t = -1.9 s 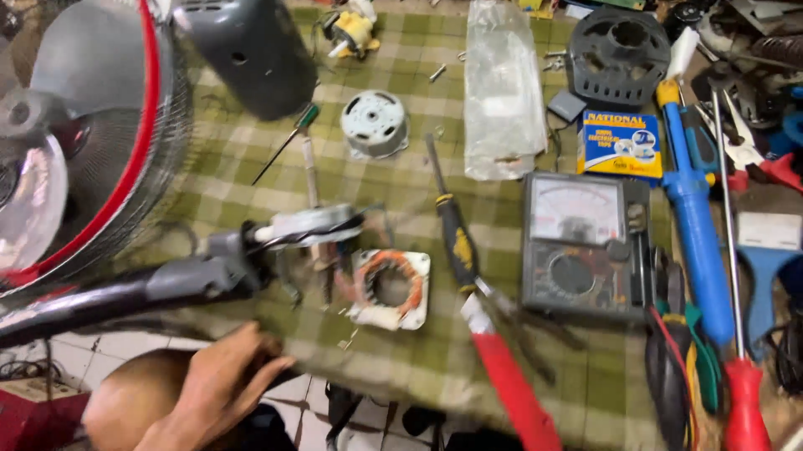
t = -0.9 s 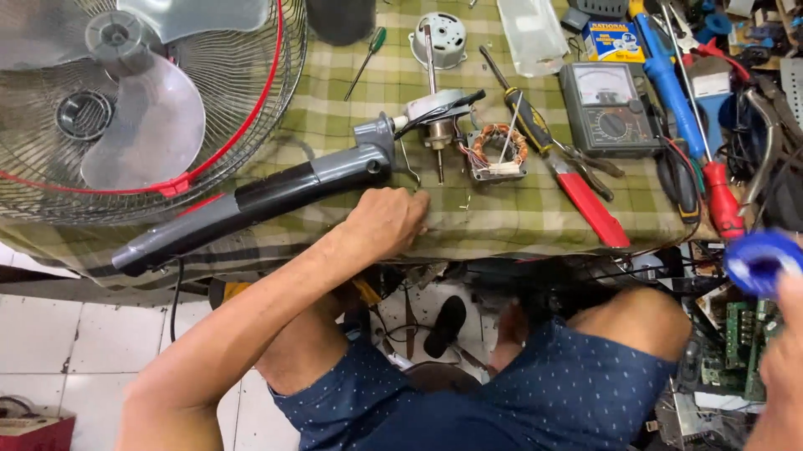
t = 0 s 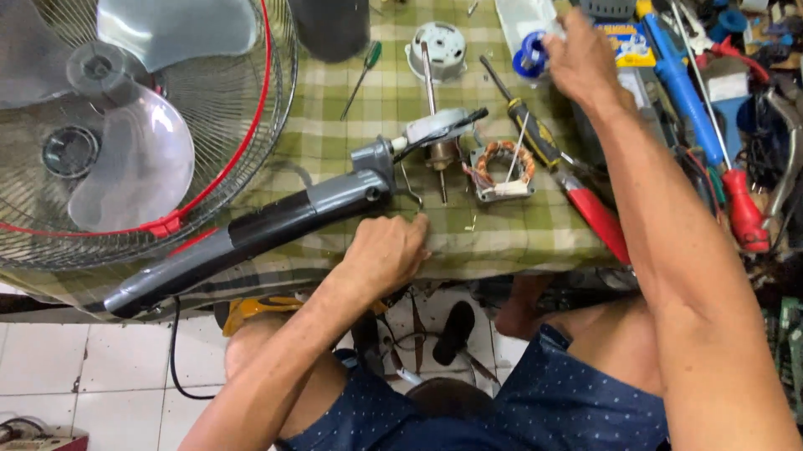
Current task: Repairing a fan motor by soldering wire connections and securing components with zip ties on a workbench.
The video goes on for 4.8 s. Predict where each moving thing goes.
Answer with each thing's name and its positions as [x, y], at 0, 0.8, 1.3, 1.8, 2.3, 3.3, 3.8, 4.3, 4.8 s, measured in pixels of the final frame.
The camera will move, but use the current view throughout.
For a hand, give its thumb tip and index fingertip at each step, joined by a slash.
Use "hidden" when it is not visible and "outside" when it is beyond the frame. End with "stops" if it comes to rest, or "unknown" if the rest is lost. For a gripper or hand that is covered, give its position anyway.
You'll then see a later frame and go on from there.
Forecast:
left hand: [428, 249]/[416, 223] [422, 256]/[413, 239] [479, 201]/[482, 189] [484, 183]/[492, 179] [480, 182]/[487, 177] [509, 189]/[514, 180] [501, 188]/[509, 176] [510, 190]/[513, 178] [496, 188]/[497, 169]
right hand: [544, 36]/[557, 23] [523, 195]/[516, 183] [517, 190]/[516, 184] [518, 184]/[518, 179] [519, 186]/[518, 179] [530, 181]/[536, 186] [542, 171]/[538, 166] [532, 181]/[529, 175] [574, 25]/[584, 8]

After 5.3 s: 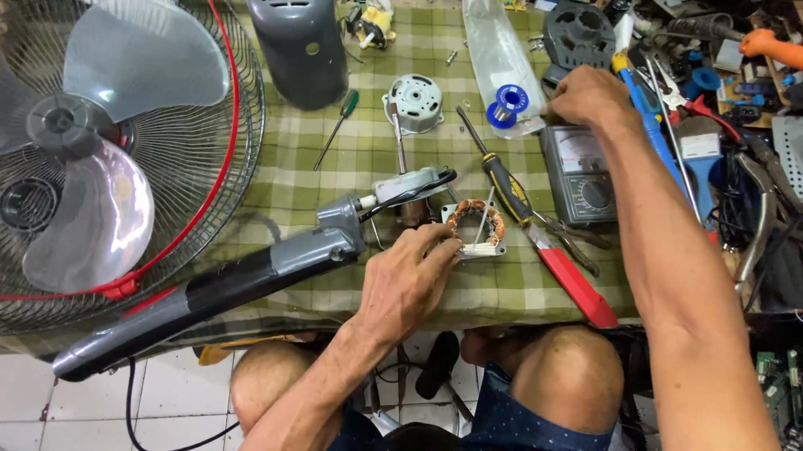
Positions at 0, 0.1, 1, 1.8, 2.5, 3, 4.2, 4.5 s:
white zip tie: hidden hidden hidden [555, 269] [553, 335] [543, 337] [519, 305] [520, 298]
clear plastic zip tie bag: [499, 63] [499, 63] [522, 74] [549, 141] stops
left hand: [452, 253]/[455, 240] [455, 253]/[457, 242] [453, 253]/[456, 242] [538, 345]/[545, 296] [512, 339]/[504, 340] [467, 274]/[474, 269] [483, 267]/[472, 243] [483, 264]/[481, 253]
right hand: [543, 113]/[554, 112] [548, 113]/[549, 111] [585, 97]/[603, 102] [576, 352]/[575, 350] [540, 336]/[535, 327] [531, 329]/[530, 328] [509, 296]/[504, 290] [507, 285]/[499, 280]

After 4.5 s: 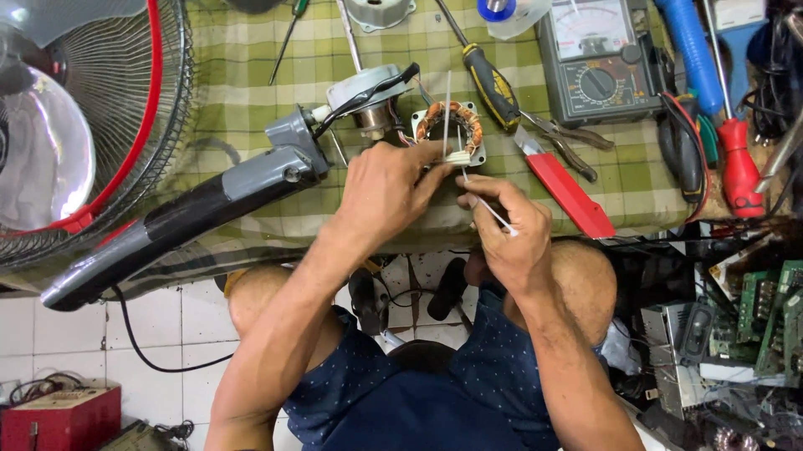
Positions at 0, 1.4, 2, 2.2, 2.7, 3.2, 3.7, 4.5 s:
copper-wound motor stator: [449, 133] [451, 138] [451, 152] [454, 143] stops
white zip tie: [486, 205] [466, 184] [464, 165] [466, 165] [475, 161] [470, 182] [467, 183] [464, 177]
left hand: [446, 171]/[447, 160] [436, 117]/[438, 119] [464, 134]/[476, 136] [459, 136]/[468, 146] [450, 127]/[455, 135] [455, 111]/[442, 120] [463, 119]/[448, 119] [448, 110]/[437, 118]
right hand: [472, 192]/[462, 186] [469, 201]/[463, 187] [466, 167]/[475, 160] [468, 166]/[475, 162] [478, 161]/[481, 151] [488, 196]/[493, 197] [473, 191]/[478, 193] [467, 182]/[475, 189]

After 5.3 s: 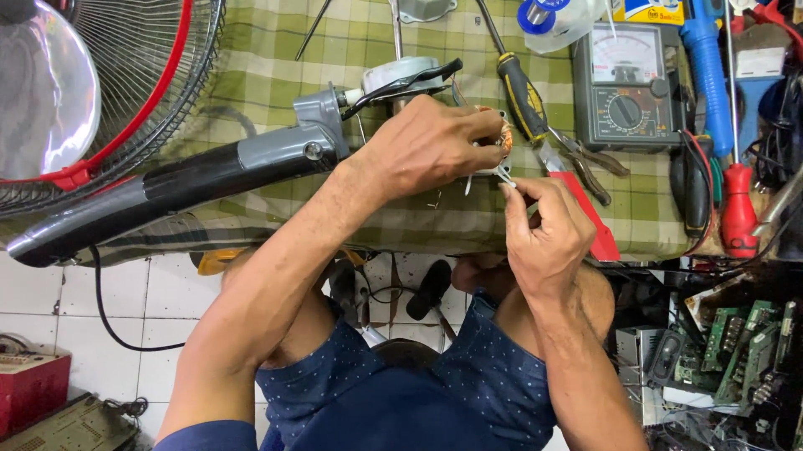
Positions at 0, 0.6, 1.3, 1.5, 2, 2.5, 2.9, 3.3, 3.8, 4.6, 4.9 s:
copper-wound motor stator: [497, 140] [488, 126] [488, 122] [488, 123] [484, 120] [491, 116] [489, 115] [504, 142] [485, 138] stops
white zip tie: [502, 177] [482, 206] [475, 209] [471, 210] [484, 218] [499, 187] [456, 217] [502, 198] [493, 179] [499, 173] [498, 184]
left hand: [478, 137]/[486, 156] [480, 154]/[495, 170] [491, 158]/[493, 173] [502, 175]/[501, 184] [504, 187]/[495, 191] [496, 171]/[490, 176] [500, 179]/[488, 183] [501, 168]/[481, 176] [451, 171]/[468, 155] [484, 170]/[471, 165] [484, 170]/[471, 165]
right hand: [508, 178]/[510, 183] [506, 173]/[506, 182] [507, 189]/[506, 188] [510, 188]/[507, 186] [507, 197]/[504, 194] [514, 205]/[502, 194] [508, 192]/[501, 200] [512, 201]/[510, 196] [499, 193]/[493, 191] [507, 181]/[501, 180] [507, 202]/[501, 199]

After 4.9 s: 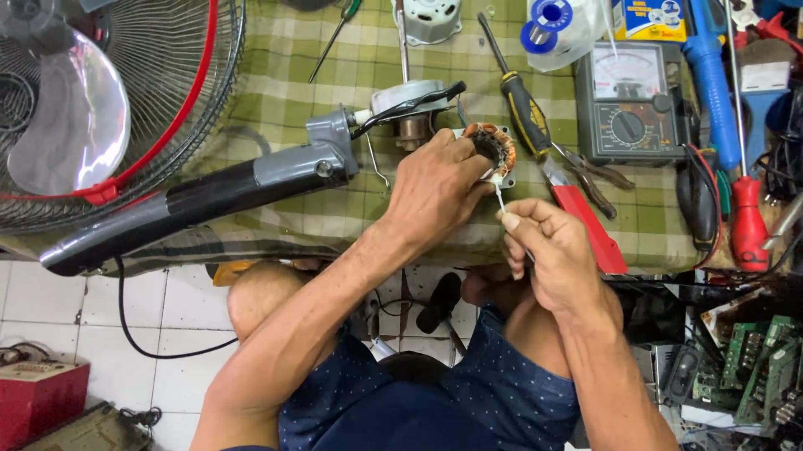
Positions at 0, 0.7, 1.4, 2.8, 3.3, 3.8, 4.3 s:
white zip tie: [501, 200] [504, 215] [500, 191] [497, 164] [515, 211] stops
left hand: [487, 186]/[475, 182] [484, 193]/[471, 181] [499, 182]/[503, 176] [499, 181]/[488, 174] [477, 171]/[482, 162] [485, 167]/[488, 161] [462, 181]/[484, 161]
right hand: [510, 218]/[504, 214] [514, 226]/[502, 216] [518, 195]/[505, 193] [498, 165]/[501, 179] [517, 173]/[502, 154] [474, 187]/[483, 174] [509, 190]/[510, 188]

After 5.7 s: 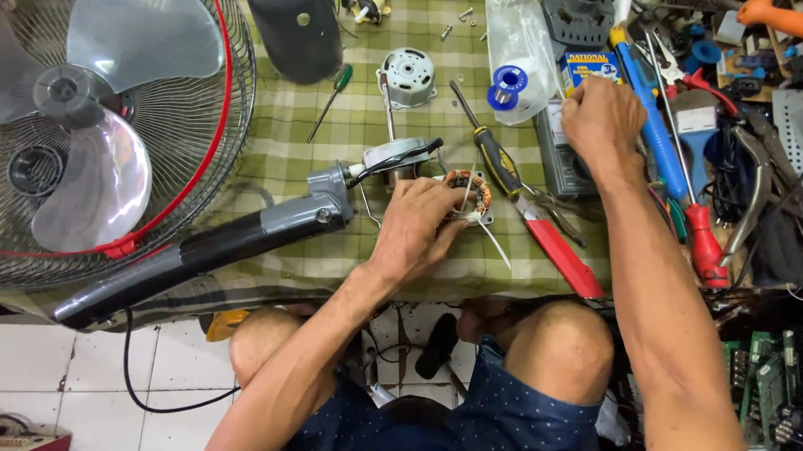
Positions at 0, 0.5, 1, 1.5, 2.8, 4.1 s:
white zip tie: [556, 75] [558, 73] [562, 86] [569, 91] [468, 278] [480, 284]
left hand: [471, 221]/[468, 195] [459, 208]/[458, 183] [441, 197]/[444, 183] [440, 202]/[441, 192] [488, 281]/[499, 302] [500, 281]/[499, 308]
right hand: [574, 105]/[573, 103] [572, 100]/[569, 98] [585, 103]/[581, 103] [588, 106]/[594, 104] [483, 351]/[492, 330] [487, 334]/[497, 331]

